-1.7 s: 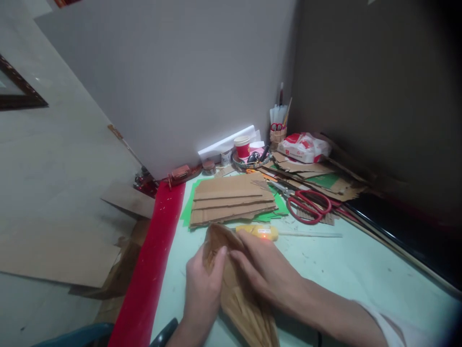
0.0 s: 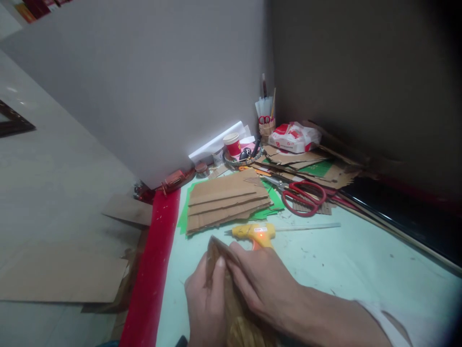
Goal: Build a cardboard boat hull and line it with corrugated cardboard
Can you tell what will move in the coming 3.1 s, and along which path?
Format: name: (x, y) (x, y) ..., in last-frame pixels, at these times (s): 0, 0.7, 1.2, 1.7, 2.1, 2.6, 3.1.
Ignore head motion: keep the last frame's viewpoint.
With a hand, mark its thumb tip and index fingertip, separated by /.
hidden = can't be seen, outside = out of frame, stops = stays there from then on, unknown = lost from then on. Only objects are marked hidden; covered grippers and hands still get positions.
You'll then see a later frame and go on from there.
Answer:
cardboard boat hull: (235, 308) (230, 280) (230, 271) (217, 257) (219, 263) (218, 260) (217, 257)
left hand: (224, 256)/(229, 254) (229, 258)/(225, 254) (228, 254)/(221, 240) (207, 244)/(201, 233) (208, 250)/(199, 238) unknown
right hand: (232, 265)/(230, 272) (229, 254)/(218, 243) (230, 247)/(222, 226) (244, 214)/(244, 224) (250, 205)/(250, 216) (252, 215)/(253, 227) (246, 227)/(258, 246)

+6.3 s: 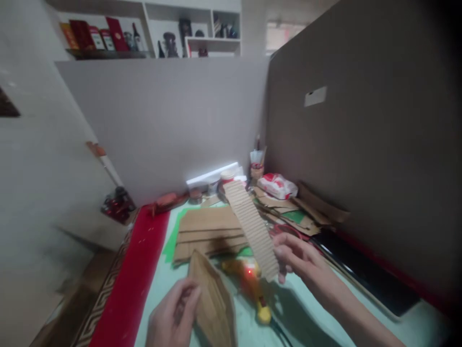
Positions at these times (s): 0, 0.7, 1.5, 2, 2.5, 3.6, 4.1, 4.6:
cardboard boat hull: (213, 301) (199, 321) (189, 326) (182, 334) hidden (206, 286) (203, 285) (211, 262)
corrugated cardboard strip: (251, 229) (217, 314) (202, 302) (191, 299) hidden (231, 290) (226, 304) (211, 298)
right hand: (273, 242)/(273, 249) (230, 335)/(226, 336) (224, 328)/(214, 337) outside (218, 265)/(216, 244) (245, 231)/(247, 234) (237, 239)/(242, 244) (235, 244)/(238, 241)

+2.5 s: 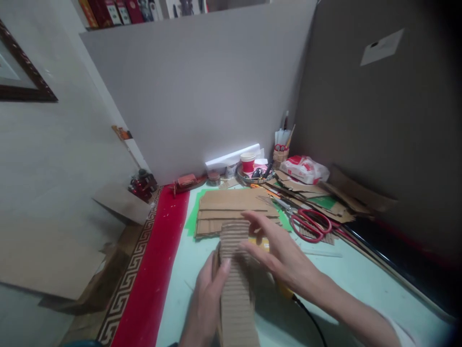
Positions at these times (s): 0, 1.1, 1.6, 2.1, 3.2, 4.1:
cardboard boat hull: hidden (230, 251) (233, 251) (237, 236) (274, 263) (274, 263)
corrugated cardboard strip: hidden (256, 265) (252, 276) (235, 270) (243, 276) (223, 261)
right hand: (244, 240)/(241, 221) (271, 211)/(273, 215) (263, 218)/(267, 224) (260, 223)/(262, 222) (268, 225)/(266, 228) (260, 247)/(248, 246)

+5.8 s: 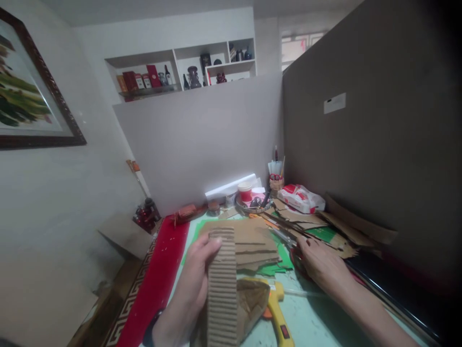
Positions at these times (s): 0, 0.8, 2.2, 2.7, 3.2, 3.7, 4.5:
corrugated cardboard strip: (222, 289) (229, 290) (242, 300) (221, 300) (235, 326) (246, 334) (252, 240)
red-handled scissors: (295, 245) (268, 299) (273, 294) (283, 288) (280, 288) (287, 293) (312, 274)
left hand: (224, 238)/(228, 231) (216, 236)/(219, 234) (234, 246)/(235, 249) (227, 242)/(225, 244) (260, 293)/(258, 262) (262, 292)/(264, 259) (260, 261)/(260, 252)
right hand: (294, 251)/(295, 243) (263, 322)/(252, 288) (256, 294)/(269, 303) (264, 280)/(274, 298) (261, 299)/(261, 291) (262, 288)/(262, 298) (287, 253)/(285, 268)

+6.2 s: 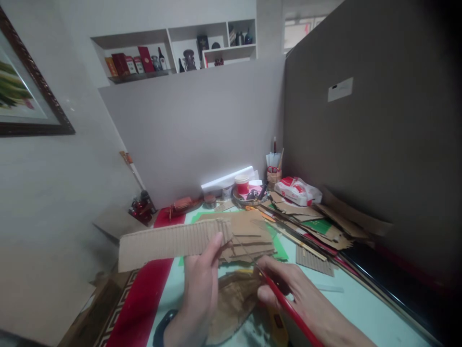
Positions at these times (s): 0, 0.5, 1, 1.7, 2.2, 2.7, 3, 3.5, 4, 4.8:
corrugated cardboard strip: (177, 242) (172, 242) (192, 246) (197, 238) (202, 241) (204, 235) (209, 238) (211, 236) (221, 244) (225, 250)
left hand: (221, 232)/(214, 222) (219, 230)/(215, 229) (238, 240)/(247, 244) (228, 238)/(228, 240) (237, 245)/(238, 242) (231, 239)/(229, 243) (236, 244)/(235, 248) (232, 239)/(229, 237) (239, 247)/(236, 245) (237, 245)/(232, 246)
right hand: (255, 289)/(266, 291) (255, 289)/(268, 293) (256, 280)/(266, 287) (259, 280)/(275, 295) (256, 286)/(270, 288) (257, 285)/(276, 292) (255, 288)/(275, 288) (254, 289)/(278, 295) (251, 285)/(272, 299) (253, 290)/(262, 297)

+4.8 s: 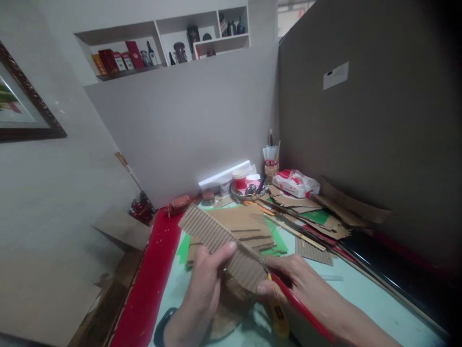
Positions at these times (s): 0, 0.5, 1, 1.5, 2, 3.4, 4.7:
corrugated cardboard strip: (222, 247) (225, 248) (225, 250) (226, 252) (229, 254) (339, 324) outside
red-handled scissors: (280, 285) (279, 284) (279, 285) (280, 285) (281, 285) outside outside
left hand: (235, 241)/(230, 242) (236, 244)/(230, 242) (230, 236)/(224, 235) (233, 241)/(229, 239) (237, 245)/(230, 245) (362, 318)/(339, 305) (345, 295)/(339, 295)
right hand: (251, 285)/(261, 290) (250, 286)/(264, 288) (251, 288)/(269, 291) (250, 282)/(274, 292) (252, 279)/(271, 293) outside outside/(363, 322)

